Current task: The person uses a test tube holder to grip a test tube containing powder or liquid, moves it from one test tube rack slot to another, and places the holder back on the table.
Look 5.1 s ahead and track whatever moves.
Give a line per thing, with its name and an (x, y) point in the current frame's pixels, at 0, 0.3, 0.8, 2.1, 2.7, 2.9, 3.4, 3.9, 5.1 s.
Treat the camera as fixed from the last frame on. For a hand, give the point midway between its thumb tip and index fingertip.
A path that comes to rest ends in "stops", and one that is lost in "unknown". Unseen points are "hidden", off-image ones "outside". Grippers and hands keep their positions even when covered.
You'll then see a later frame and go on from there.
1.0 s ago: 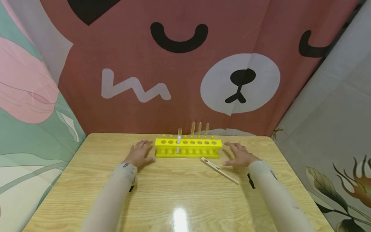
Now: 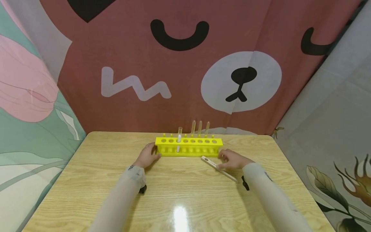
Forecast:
wooden test tube holder: (217, 168) (217, 168) (217, 167) (216, 167) (216, 164) (216, 164) (215, 162) (212, 163) (206, 159)
right hand: (219, 163) (219, 167) (219, 170) (219, 170) (219, 168) (219, 167) (217, 167) (215, 167) (209, 164)

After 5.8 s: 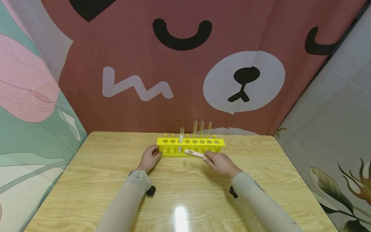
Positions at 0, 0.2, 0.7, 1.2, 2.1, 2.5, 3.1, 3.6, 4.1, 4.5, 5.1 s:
wooden test tube holder: (202, 156) (201, 155) (200, 152) (197, 149) (195, 145) (195, 143) (196, 139) (196, 136) (195, 136) stops
right hand: (206, 161) (204, 160) (202, 157) (200, 154) (199, 151) (198, 149) (200, 146) (200, 144) (198, 142) stops

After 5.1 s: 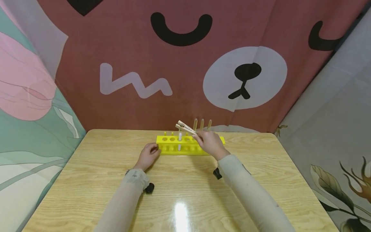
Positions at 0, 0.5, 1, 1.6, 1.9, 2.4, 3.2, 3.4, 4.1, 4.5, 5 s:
wooden test tube holder: (193, 132) (193, 134) (193, 135) (193, 136) (193, 137) (193, 136) (196, 132) (197, 132) (198, 127) (200, 126) (203, 125)
glass test tube with white powder: (180, 137) (180, 137) (180, 138) (181, 138) (181, 138) (181, 138) (182, 135) (183, 134) (184, 128) (186, 127) (189, 125)
right hand: (196, 139) (197, 140) (197, 142) (196, 143) (196, 143) (195, 141) (197, 136) (198, 136) (200, 133) (202, 132) (206, 131)

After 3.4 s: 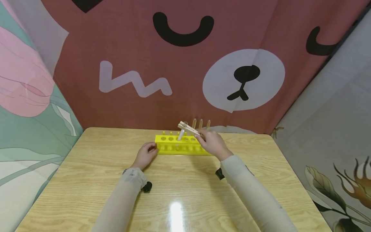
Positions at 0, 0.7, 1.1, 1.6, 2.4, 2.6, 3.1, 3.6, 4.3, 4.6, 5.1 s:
wooden test tube holder: (195, 131) (197, 127) (198, 126) (202, 125) (204, 127) (202, 127) (201, 130) (199, 132) (198, 134) stops
glass test tube with white powder: (181, 134) (183, 128) (185, 127) (188, 125) (191, 128) (190, 128) (189, 131) (187, 134) (186, 137) stops
right hand: (197, 136) (199, 133) (200, 132) (204, 131) (206, 133) (205, 134) (202, 134) (201, 137) (201, 140) stops

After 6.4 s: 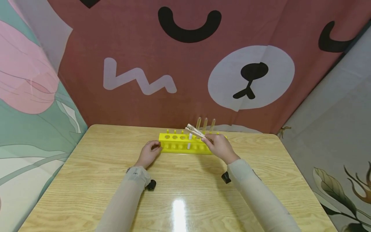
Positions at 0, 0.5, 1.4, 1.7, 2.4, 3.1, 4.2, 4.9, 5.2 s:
wooden test tube holder: (201, 135) (202, 134) (203, 131) (205, 131) (208, 133) (215, 134) (232, 137) (237, 139) (237, 142)
right hand: (204, 141) (204, 139) (205, 137) (206, 136) (209, 135) (216, 137) (234, 141) (239, 142) (238, 145)

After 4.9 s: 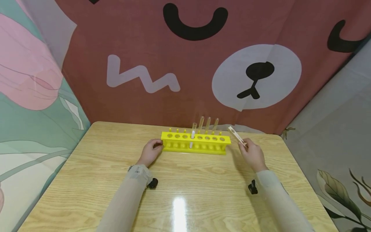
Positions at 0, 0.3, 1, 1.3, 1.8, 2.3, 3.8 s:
wooden test tube holder: (240, 139) (240, 142) (240, 147) (241, 149) (240, 151) (240, 153) (240, 154)
right hand: (242, 143) (241, 145) (241, 149) (241, 151) (241, 153) (241, 155) (241, 156)

